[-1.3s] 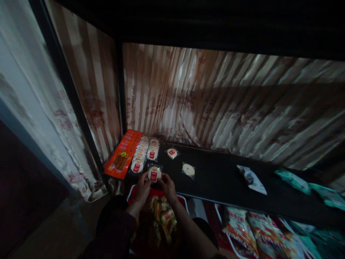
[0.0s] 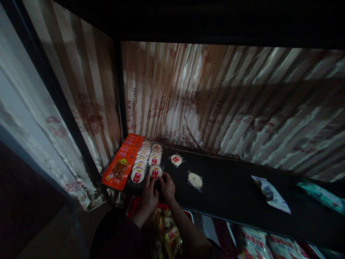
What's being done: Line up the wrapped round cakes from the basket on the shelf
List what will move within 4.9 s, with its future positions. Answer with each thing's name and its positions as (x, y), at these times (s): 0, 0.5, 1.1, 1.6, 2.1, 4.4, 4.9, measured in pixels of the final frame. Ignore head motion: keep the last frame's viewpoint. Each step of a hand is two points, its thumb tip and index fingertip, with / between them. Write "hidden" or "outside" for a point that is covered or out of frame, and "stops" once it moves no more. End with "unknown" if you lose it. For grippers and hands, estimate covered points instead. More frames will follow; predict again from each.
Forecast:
wrapped round cake with red label: (155, 173) (154, 170) (154, 167) stops
left hand: (155, 193)/(156, 177) (154, 189)/(156, 174) (154, 185)/(154, 173) (154, 181)/(154, 171) (154, 182)/(154, 171) unknown
right hand: (161, 177)/(160, 174) (160, 173)/(160, 171) (159, 171)/(159, 168) (158, 170)/(159, 166) (158, 170)/(159, 166) outside unknown

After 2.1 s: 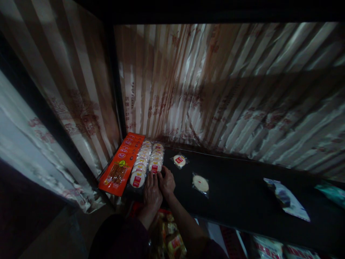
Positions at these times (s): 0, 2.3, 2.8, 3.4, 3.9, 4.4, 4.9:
right hand: (160, 172)/(161, 168) outside unknown

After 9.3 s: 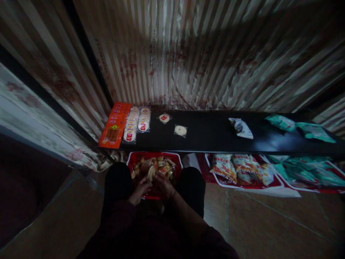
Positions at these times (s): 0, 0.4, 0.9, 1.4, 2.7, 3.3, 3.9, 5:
wrapped round cake with red label: (151, 173) (153, 176) (155, 177) (154, 175) (153, 181) (153, 180) (152, 176) (148, 152)
left hand: (152, 183)/(150, 177) (152, 184)/(152, 177) (150, 181)/(151, 177) (146, 177)/(146, 174) (147, 179)/(145, 178) (147, 177)/(146, 175) (148, 171)/(145, 171) (143, 154)/(142, 151)

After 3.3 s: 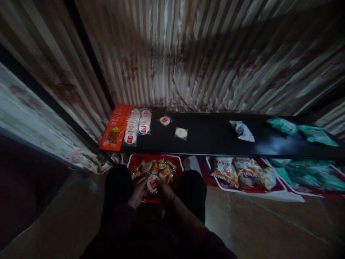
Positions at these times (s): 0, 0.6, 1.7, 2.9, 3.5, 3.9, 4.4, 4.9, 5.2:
wrapped round cake with red label: (153, 183) (152, 179) (149, 155) (147, 141) (146, 138) (145, 136) (145, 134) stops
left hand: (147, 180)/(146, 178) (148, 174)/(145, 174) (143, 157)/(142, 153) (146, 150)/(144, 142) (147, 150)/(147, 141) (147, 149)/(147, 139) (148, 147)/(148, 138) stops
right hand: (155, 178)/(153, 180) (156, 178)/(155, 177) (152, 158)/(152, 154) (151, 142)/(150, 141) (151, 139)/(150, 137) (150, 137)/(149, 135) (150, 135)/(150, 134) (150, 133)/(150, 132) (150, 134)/(150, 131)

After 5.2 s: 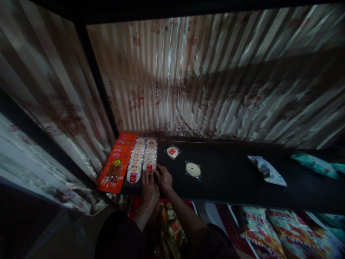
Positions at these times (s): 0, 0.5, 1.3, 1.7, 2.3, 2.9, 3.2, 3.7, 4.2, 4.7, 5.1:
wrapped round cake with red label: hidden hidden hidden hidden hidden hidden (150, 216) (153, 218) (159, 233) (163, 239) (160, 242)
left hand: (153, 184)/(152, 172) (154, 185)/(153, 173) (147, 174)/(148, 162) (148, 173)/(149, 161) (148, 173)/(147, 163) (148, 225)/(150, 208) (145, 236)/(147, 215) (152, 242)/(154, 223) (154, 255)/(158, 234) (157, 255)/(158, 234) (155, 249)/(152, 233)
right hand: (155, 170)/(155, 165) (155, 169)/(156, 164) (156, 157)/(157, 155) (157, 154)/(159, 152) (163, 162)/(163, 159) (160, 205)/(157, 200) unknown

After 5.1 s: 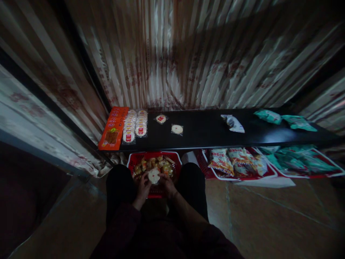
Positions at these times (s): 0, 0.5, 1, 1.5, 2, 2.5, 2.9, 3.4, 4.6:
wrapped round cake with red label: (154, 176) (154, 177) (151, 177) (147, 178) (152, 182) (154, 173) (152, 175) (152, 178) (153, 174)
left hand: (151, 181)/(149, 174) (151, 180)/(148, 175) (151, 179)/(148, 176) (146, 177)/(147, 177) stops
right hand: (159, 179)/(159, 176) (158, 180)/(158, 173) (154, 186)/(152, 175) (155, 181)/(153, 176) (156, 177)/(155, 176) (157, 177)/(160, 176) (153, 182)/(154, 177) (157, 177)/(157, 172) (158, 177)/(159, 173)

